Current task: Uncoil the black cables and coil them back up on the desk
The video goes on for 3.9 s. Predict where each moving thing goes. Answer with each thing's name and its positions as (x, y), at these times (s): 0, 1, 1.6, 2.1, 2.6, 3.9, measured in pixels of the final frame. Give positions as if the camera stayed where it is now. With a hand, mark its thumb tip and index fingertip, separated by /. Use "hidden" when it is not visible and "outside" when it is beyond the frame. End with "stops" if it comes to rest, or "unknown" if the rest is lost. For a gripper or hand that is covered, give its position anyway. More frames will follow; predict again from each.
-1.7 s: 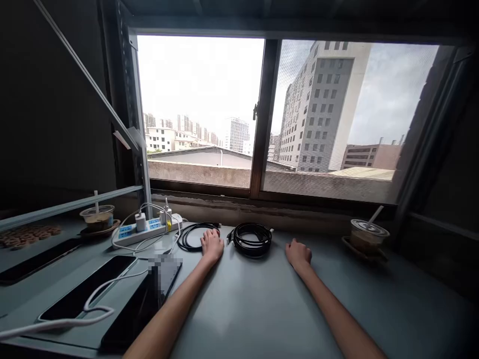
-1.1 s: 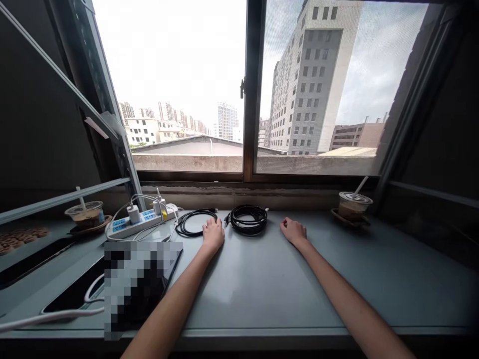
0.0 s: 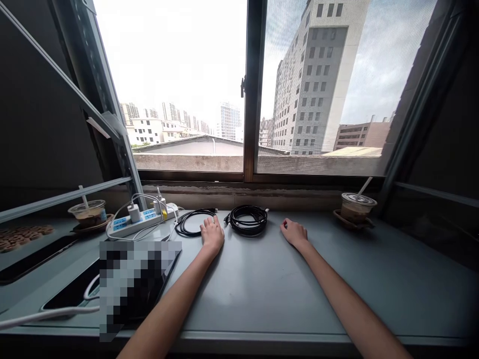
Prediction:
black cable: (195, 223) (194, 192) (217, 186) (234, 186) (235, 181) (249, 175)
left hand: (218, 228)/(216, 221) (189, 188)/(197, 192) (226, 161)/(231, 167) (236, 152)/(246, 167) unknown
right hand: (285, 225)/(284, 228) (289, 212)/(288, 212) (228, 161)/(234, 183) (231, 159)/(225, 175) (243, 147)/(240, 175) (344, 127)/(324, 134)

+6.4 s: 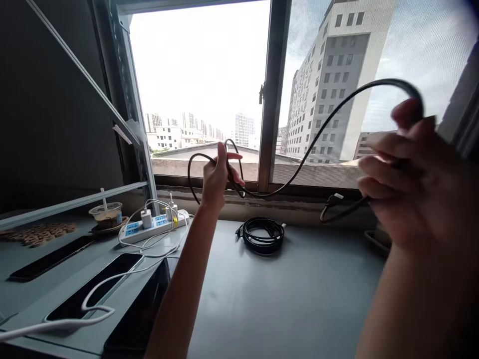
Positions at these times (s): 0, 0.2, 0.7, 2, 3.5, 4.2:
black cable: (266, 182) (255, 191) (263, 207) (292, 183) (290, 180) (282, 172)
left hand: (223, 144)/(242, 160) (232, 145)/(245, 175) (252, 152)/(261, 191) (263, 167)/(263, 189) (269, 159)/(266, 168) (252, 142)/(241, 177)

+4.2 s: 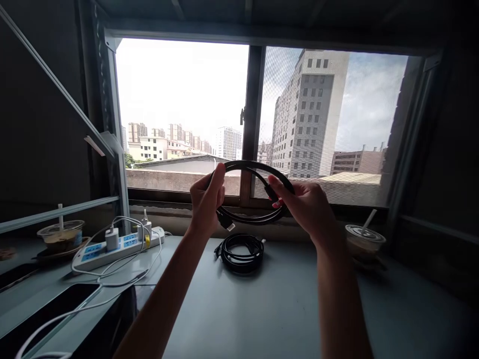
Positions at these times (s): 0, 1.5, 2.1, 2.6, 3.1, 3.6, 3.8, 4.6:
black cable: (253, 191) (248, 215) (244, 248) stops
left hand: (223, 164)/(214, 197) (233, 217)/(232, 213) (233, 239)/(227, 236) (233, 238)/(232, 234) (204, 238)/(214, 241) (210, 244)/(211, 251) (214, 248)/(210, 251) (214, 250)/(211, 255)
right hand: (269, 179)/(274, 203) (262, 197)/(263, 194) (258, 242)/(252, 235) (254, 237)/(252, 230) (276, 236)/(276, 234) (276, 252)/(275, 253) stops

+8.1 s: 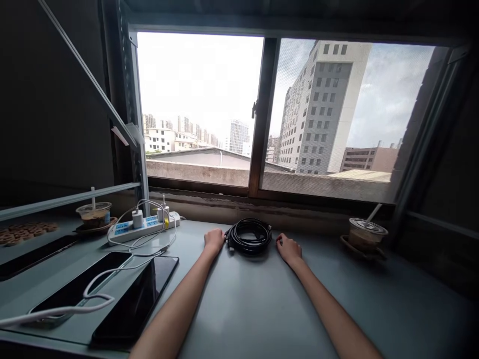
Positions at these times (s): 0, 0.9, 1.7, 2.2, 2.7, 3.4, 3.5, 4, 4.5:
left hand: (226, 237)/(221, 236) (226, 237)/(222, 235) (232, 225)/(230, 236) (238, 232)/(235, 242) (224, 224)/(226, 236) (226, 229)/(222, 231) (226, 229)/(222, 231) (229, 226)/(230, 237) (230, 227)/(230, 238)
right hand: (279, 240)/(278, 242) (280, 241)/(280, 242) (278, 241)/(280, 238) (279, 241)/(279, 239) (278, 241)/(279, 239) (288, 248)/(279, 243) (287, 249)/(278, 243) (287, 245)/(280, 241) (286, 244)/(279, 241)

